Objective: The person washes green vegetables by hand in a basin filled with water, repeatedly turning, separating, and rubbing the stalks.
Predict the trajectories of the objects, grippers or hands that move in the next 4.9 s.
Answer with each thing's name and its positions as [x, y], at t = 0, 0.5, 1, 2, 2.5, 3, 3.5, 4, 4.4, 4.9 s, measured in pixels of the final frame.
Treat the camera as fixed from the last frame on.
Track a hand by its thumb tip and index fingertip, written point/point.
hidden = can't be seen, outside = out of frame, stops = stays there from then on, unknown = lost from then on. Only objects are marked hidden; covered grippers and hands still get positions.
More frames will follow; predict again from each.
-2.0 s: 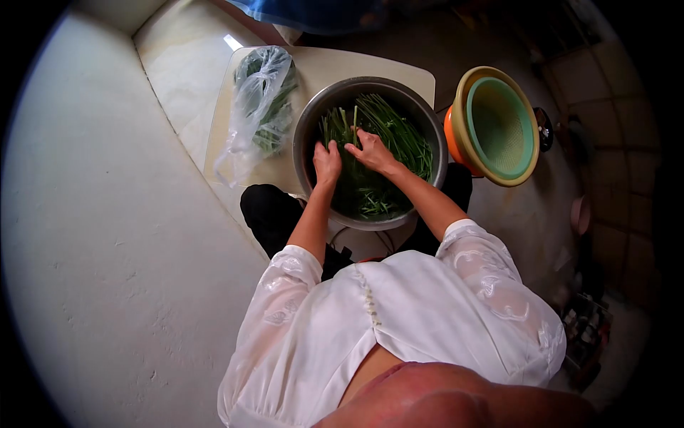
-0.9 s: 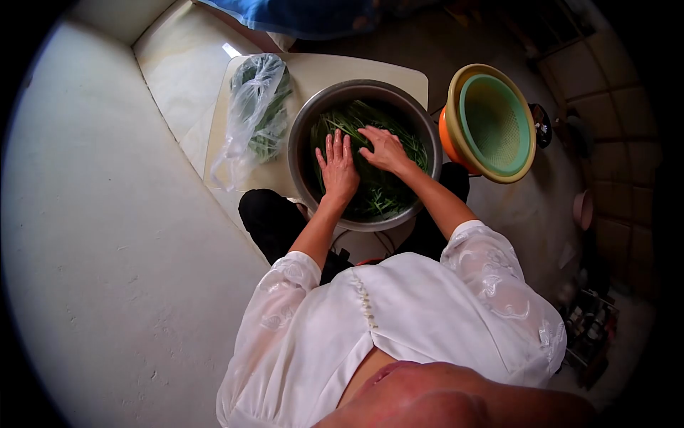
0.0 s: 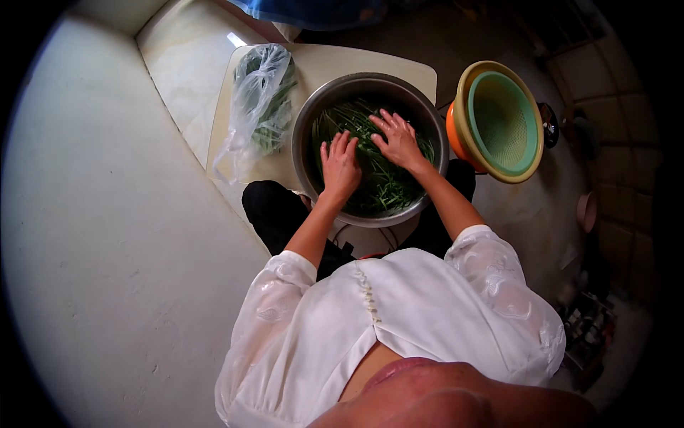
left hand: [353, 159]/[355, 139] [342, 152]/[314, 143] [359, 136]/[350, 134] [337, 151]/[325, 152] [335, 155]/[326, 153] [331, 158]/[323, 151] [333, 161]/[330, 152] [338, 161]/[336, 158] [338, 158]/[331, 155] [341, 154]/[335, 153]
right hand: [373, 140]/[371, 121] [387, 133]/[396, 108] [369, 134]/[371, 131] [395, 131]/[404, 115] [382, 155]/[381, 136] [372, 169]/[368, 153] [363, 186]/[358, 167] [367, 192]/[359, 181] [372, 203]/[365, 197] [383, 159]/[380, 146]

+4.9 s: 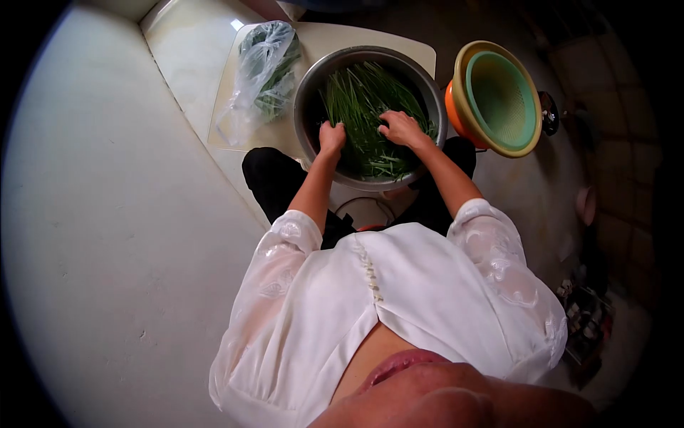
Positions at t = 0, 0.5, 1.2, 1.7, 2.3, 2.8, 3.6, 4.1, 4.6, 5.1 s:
left hand: [342, 123]/[336, 123] [331, 112]/[325, 115] [343, 109]/[325, 94] [365, 104]/[358, 83] [368, 116]/[361, 95] [356, 117]/[353, 102] [363, 85]/[366, 85] [369, 90]/[374, 86] [366, 88]/[371, 88] [357, 110]/[347, 88]
right hand: [383, 127]/[381, 115] [357, 107]/[355, 91] [362, 101]/[359, 88] [377, 97]/[377, 84] [372, 107]/[369, 93] [384, 86]/[391, 83] [381, 93]/[379, 85] [379, 95]/[378, 88] [380, 95]/[378, 89] [379, 88]/[383, 70]

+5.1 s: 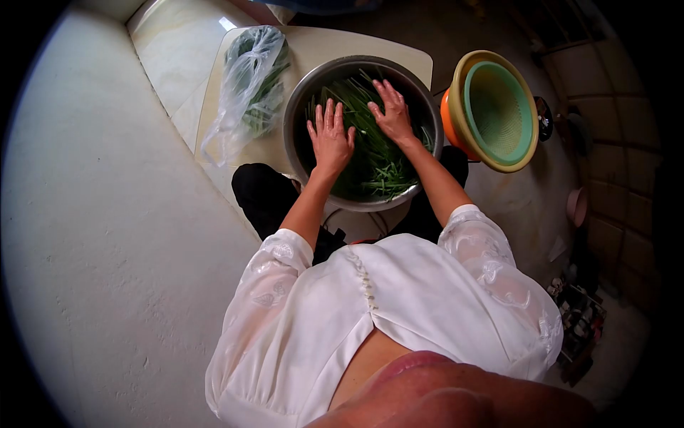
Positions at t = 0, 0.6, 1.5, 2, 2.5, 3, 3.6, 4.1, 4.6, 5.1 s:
left hand: [349, 127]/[339, 104] [328, 125]/[310, 118] [348, 124]/[320, 112] [323, 121]/[310, 125] [331, 115]/[323, 116] [331, 124]/[319, 122] [338, 95]/[337, 103] [335, 110]/[321, 104] [326, 114]/[321, 115] [325, 119]/[318, 118]
right hand: [373, 102]/[378, 83] [373, 91]/[382, 91] [351, 111]/[371, 93] [377, 90]/[382, 90] [372, 95]/[384, 98] [373, 103]/[388, 93] [342, 91]/[343, 97] [359, 96]/[369, 76] [368, 98]/[379, 83] [365, 111]/[365, 91]

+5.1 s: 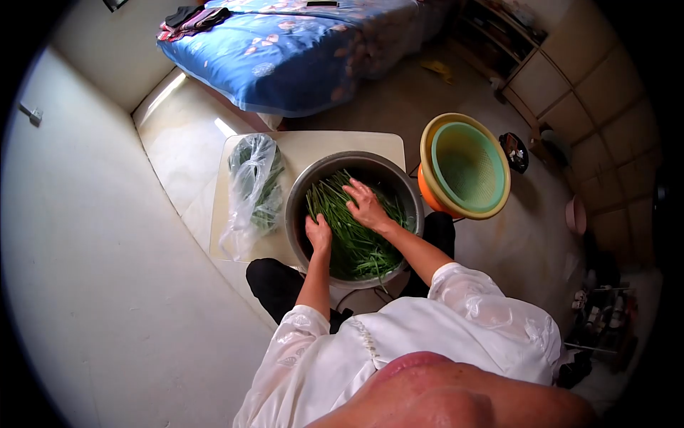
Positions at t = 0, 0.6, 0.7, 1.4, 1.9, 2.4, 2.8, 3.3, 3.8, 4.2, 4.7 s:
left hand: [320, 214]/[314, 214] [329, 227]/[315, 218] [328, 227]/[314, 220] [327, 232]/[315, 227] [330, 237]/[319, 229] [326, 235]/[314, 230] [323, 230]/[318, 227] [321, 226]/[314, 226] [318, 216]/[311, 216] [319, 211]/[314, 216] [312, 210]/[315, 211]
right hand: [351, 201]/[348, 184] [353, 232]/[348, 215] [355, 233]/[350, 216] [352, 245]/[348, 229] [351, 251]/[347, 238] [348, 251]/[344, 242] [344, 238]/[339, 227] [342, 227]/[339, 217] [342, 216]/[336, 202] [343, 212]/[339, 203] [333, 200]/[337, 205]

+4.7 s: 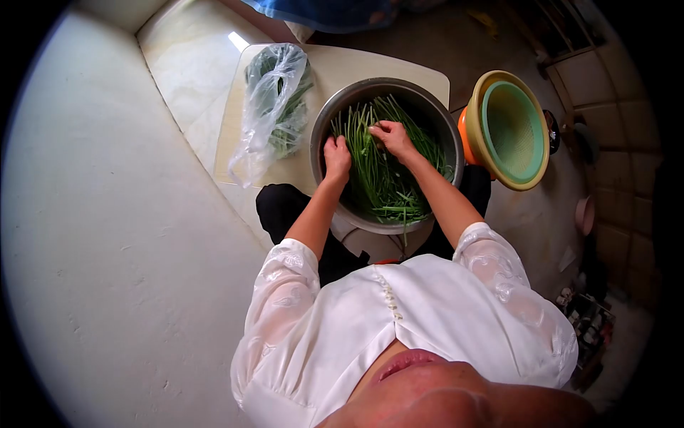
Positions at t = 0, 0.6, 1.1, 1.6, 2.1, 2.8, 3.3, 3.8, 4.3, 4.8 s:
left hand: [342, 136]/[344, 137] [353, 142]/[346, 142] [355, 150]/[343, 149] [365, 168]/[337, 161] [362, 173]/[348, 165] [386, 171]/[374, 144] [384, 155]/[374, 130] [379, 170]/[377, 148] [376, 169]/[368, 144] [381, 179]/[378, 155]
right hand: [369, 128]/[371, 134] [373, 139]/[378, 126] [379, 155]/[379, 137] [391, 180]/[391, 162] [386, 186]/[383, 170] [397, 157]/[398, 135] [393, 138]/[390, 119] [387, 153]/[384, 133] [394, 147]/[390, 128] [394, 166]/[392, 150]

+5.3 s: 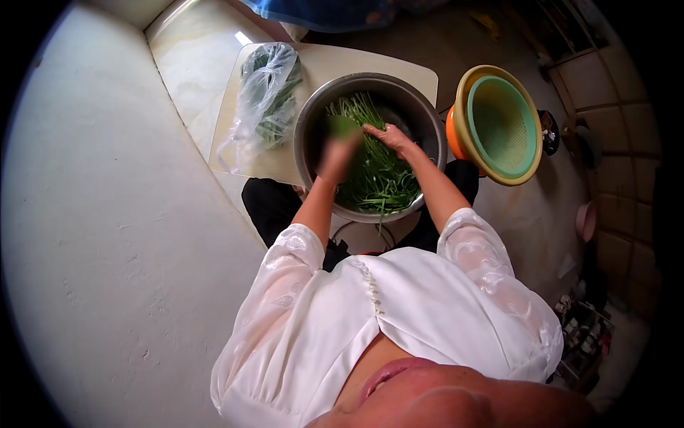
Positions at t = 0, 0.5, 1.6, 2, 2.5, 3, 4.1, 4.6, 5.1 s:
left hand: [353, 138]/[353, 132] [357, 140]/[336, 131] [350, 113]/[353, 114] [348, 115]/[338, 110] [352, 130]/[350, 123] [336, 142]/[334, 136] [353, 153]/[337, 131] [359, 167]/[343, 142] [368, 179]/[357, 156]
right hand: [365, 127]/[374, 129] [383, 125]/[394, 107] [354, 111]/[359, 105] [374, 104]/[383, 89] [369, 118]/[381, 111] [390, 116]/[398, 110] [365, 147]/[362, 129] [374, 161]/[371, 145] [383, 154]/[383, 138]

